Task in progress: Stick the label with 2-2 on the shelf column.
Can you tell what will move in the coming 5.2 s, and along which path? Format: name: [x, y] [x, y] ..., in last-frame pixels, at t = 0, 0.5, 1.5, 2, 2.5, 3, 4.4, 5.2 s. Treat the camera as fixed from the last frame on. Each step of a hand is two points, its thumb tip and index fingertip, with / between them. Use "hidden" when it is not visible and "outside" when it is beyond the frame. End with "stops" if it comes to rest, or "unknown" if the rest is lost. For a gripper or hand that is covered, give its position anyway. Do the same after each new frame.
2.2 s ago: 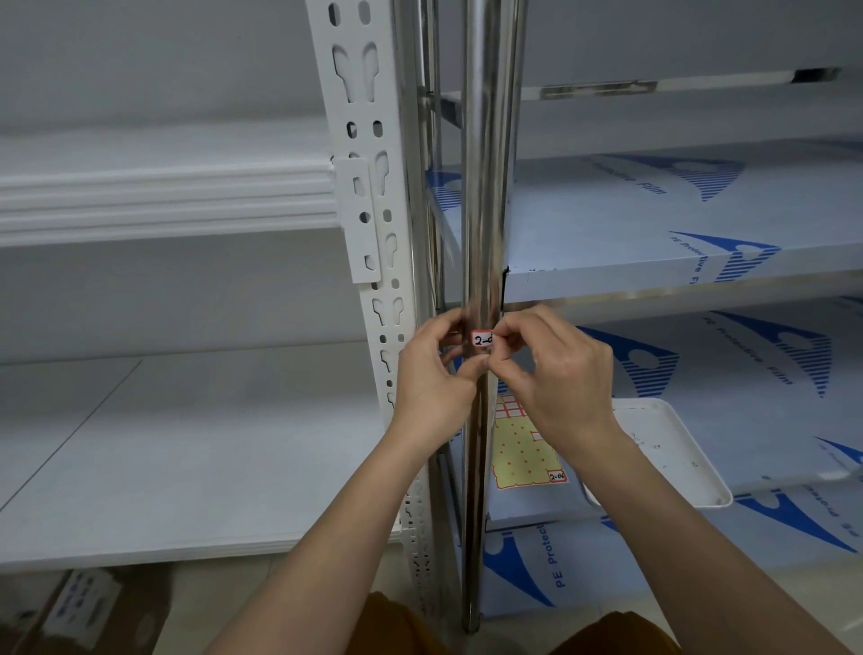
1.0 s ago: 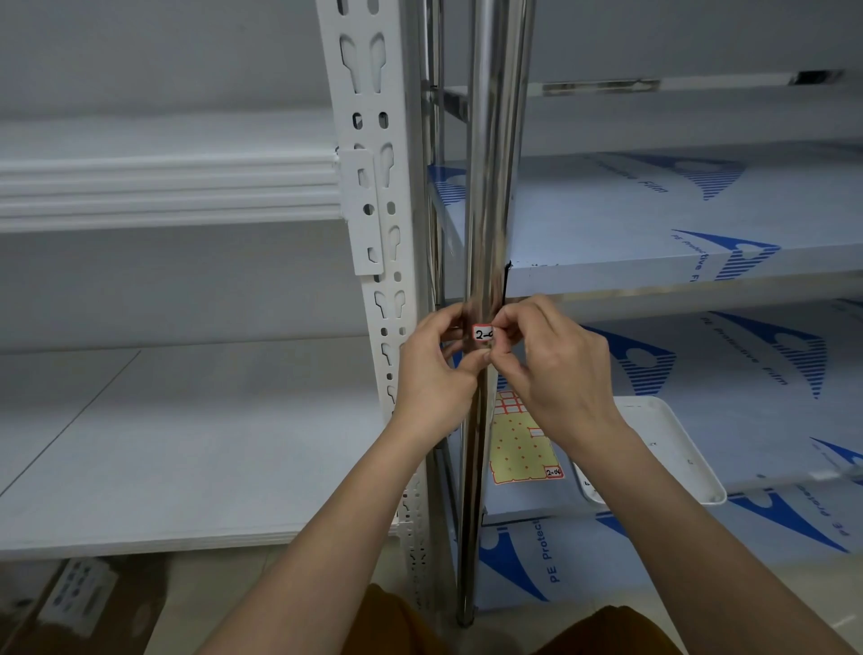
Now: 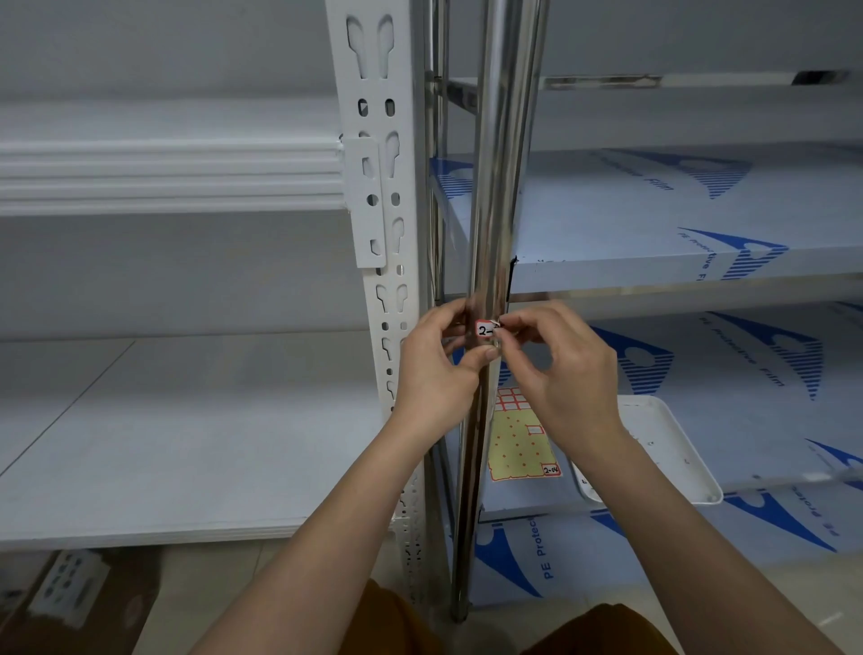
left hand: [493, 345]/[482, 299] [491, 346]/[482, 299] [476, 341]/[468, 313] [474, 327]/[481, 318] [476, 327]/[480, 315] stops
right hand: [501, 328]/[505, 319] [498, 323]/[503, 321] [503, 331]/[502, 331] [506, 323]/[502, 340] [535, 313]/[531, 305] [533, 316]/[514, 275] [532, 316]/[512, 331] [532, 322]/[518, 342]

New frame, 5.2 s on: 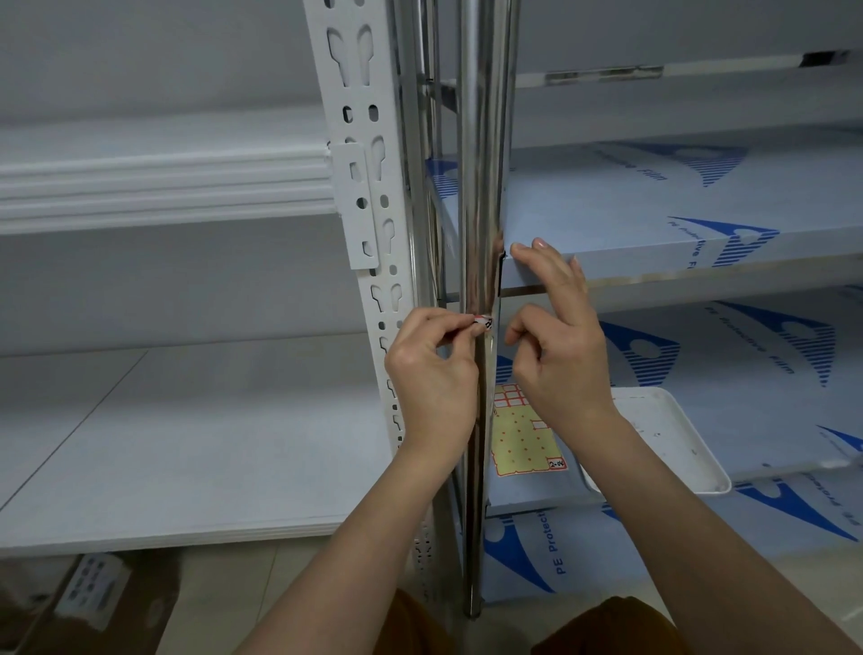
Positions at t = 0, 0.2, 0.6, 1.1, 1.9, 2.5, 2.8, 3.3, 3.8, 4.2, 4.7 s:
torn label scrap with black marking: hidden hidden hidden [484, 324] [487, 337] [510, 343] [514, 344] [509, 347] [498, 346] [500, 353] [569, 365]
left hand: [474, 320]/[475, 314] [469, 326]/[477, 323] [474, 317]/[456, 282] [465, 312]/[466, 282] [472, 315]/[469, 294] [478, 321]/[461, 317] [511, 352]/[512, 336] [509, 351]/[512, 337] [494, 345]/[497, 340] [500, 345]/[512, 362] [551, 389]/[581, 371]
right hand: [524, 316]/[511, 336] [521, 317]/[508, 338] [514, 322]/[517, 310] [487, 317]/[492, 318] [498, 331]/[496, 337] [515, 343]/[512, 355] [521, 338]/[518, 354] [515, 341]/[505, 362] [528, 333]/[491, 348] [503, 371]/[497, 342] [574, 364]/[569, 357]

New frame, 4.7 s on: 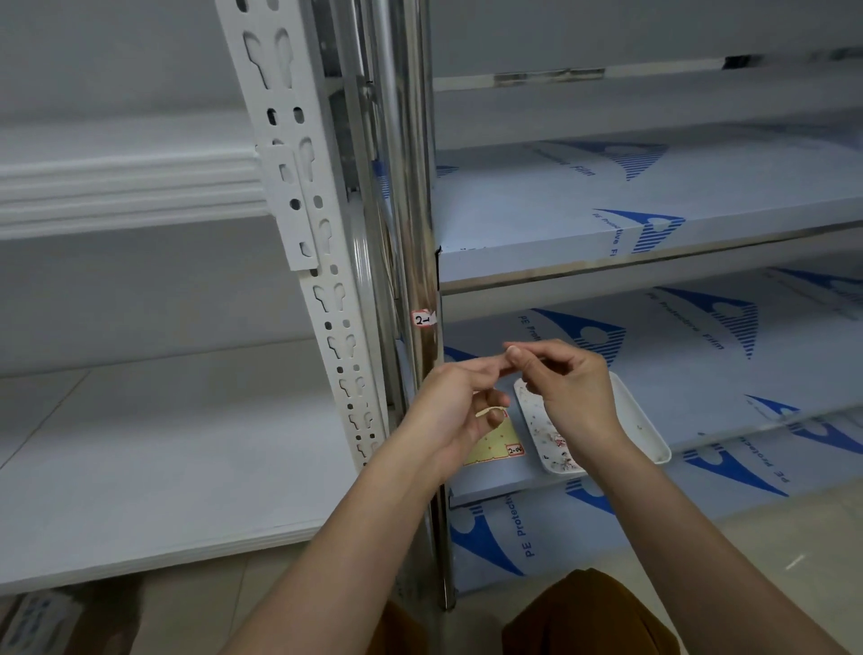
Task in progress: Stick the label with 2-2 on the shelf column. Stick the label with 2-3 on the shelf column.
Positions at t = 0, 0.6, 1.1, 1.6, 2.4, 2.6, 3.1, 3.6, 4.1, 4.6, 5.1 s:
torn label scrap with black marking: [508, 351] [583, 376] hidden hidden hidden hidden hidden hidden hidden hidden hidden
left hand: [494, 375]/[521, 357] [539, 390]/[550, 382] [530, 375]/[544, 365] [451, 335]/[453, 319] [419, 316]/[416, 308] [420, 315]/[420, 308] [421, 316]/[417, 307] [417, 321]/[422, 317] [410, 323]/[413, 310] stops
right hand: [513, 350]/[508, 344] [597, 383]/[580, 369] [590, 379]/[576, 357] [501, 340]/[484, 332] [420, 361]/[427, 316] [422, 361]/[429, 317] stops

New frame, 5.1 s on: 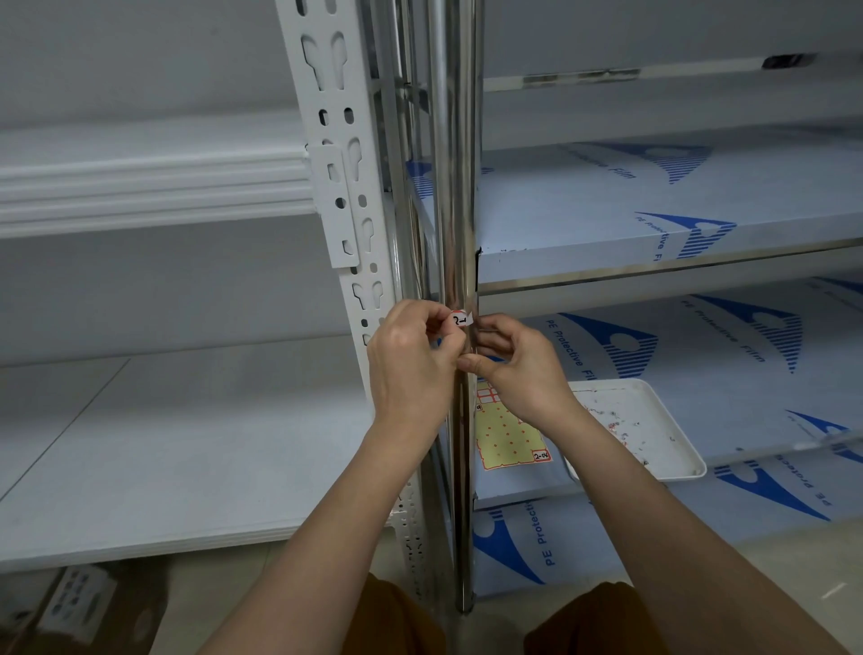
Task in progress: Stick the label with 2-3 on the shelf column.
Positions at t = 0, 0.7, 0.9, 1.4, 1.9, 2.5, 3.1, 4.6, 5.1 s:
tiny red and white label scrap: hidden hidden hidden hidden hidden hidden hidden [461, 332] [539, 344]
left hand: [446, 319]/[448, 317] [449, 322]/[452, 315] [448, 319]/[450, 317] [449, 320]/[449, 319] [455, 327]/[452, 317] [440, 313]/[447, 316] [437, 323]/[448, 324] [463, 331]/[470, 338] [536, 340]/[540, 345]
right hand: [457, 362]/[464, 324] [456, 362]/[462, 324] [456, 361]/[463, 324] [457, 361]/[462, 324] [457, 360]/[462, 323] [455, 361]/[462, 322] [455, 360]/[463, 322] [502, 334]/[491, 341] [547, 330]/[523, 350]

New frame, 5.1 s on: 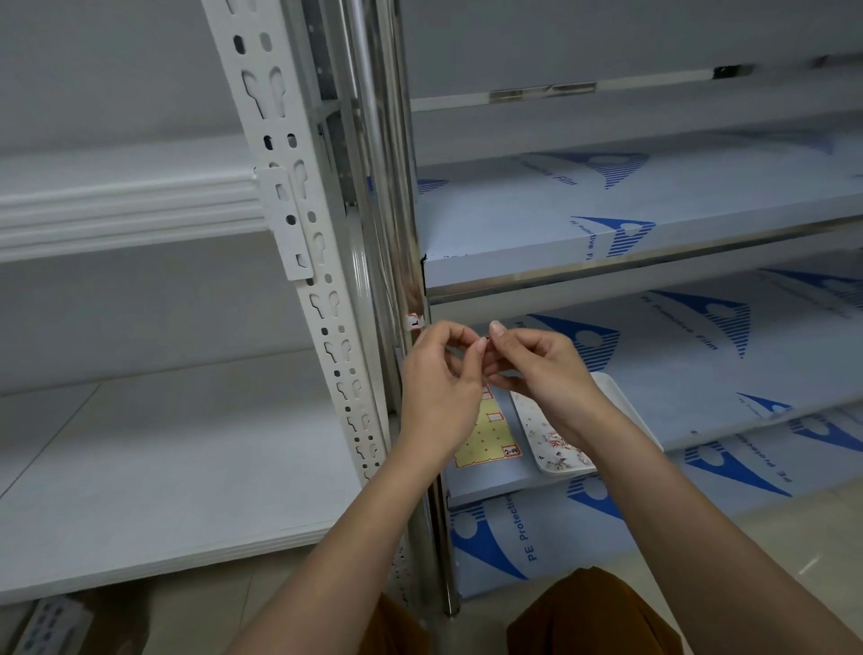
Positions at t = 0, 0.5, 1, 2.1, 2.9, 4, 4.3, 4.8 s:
tiny red and white label scrap: [484, 340] [508, 356] [541, 369] [584, 386] stops
left hand: [482, 337]/[484, 342] [503, 362]/[512, 352] [514, 380]/[540, 363] [531, 384]/[553, 375] [533, 388]/[552, 383] stops
right hand: [491, 328]/[472, 348] [508, 346]/[499, 355] [538, 352]/[533, 364] [580, 391]/[583, 386] [595, 390]/[586, 385] [587, 383]/[587, 387] [602, 386]/[591, 383] [598, 385]/[592, 378]

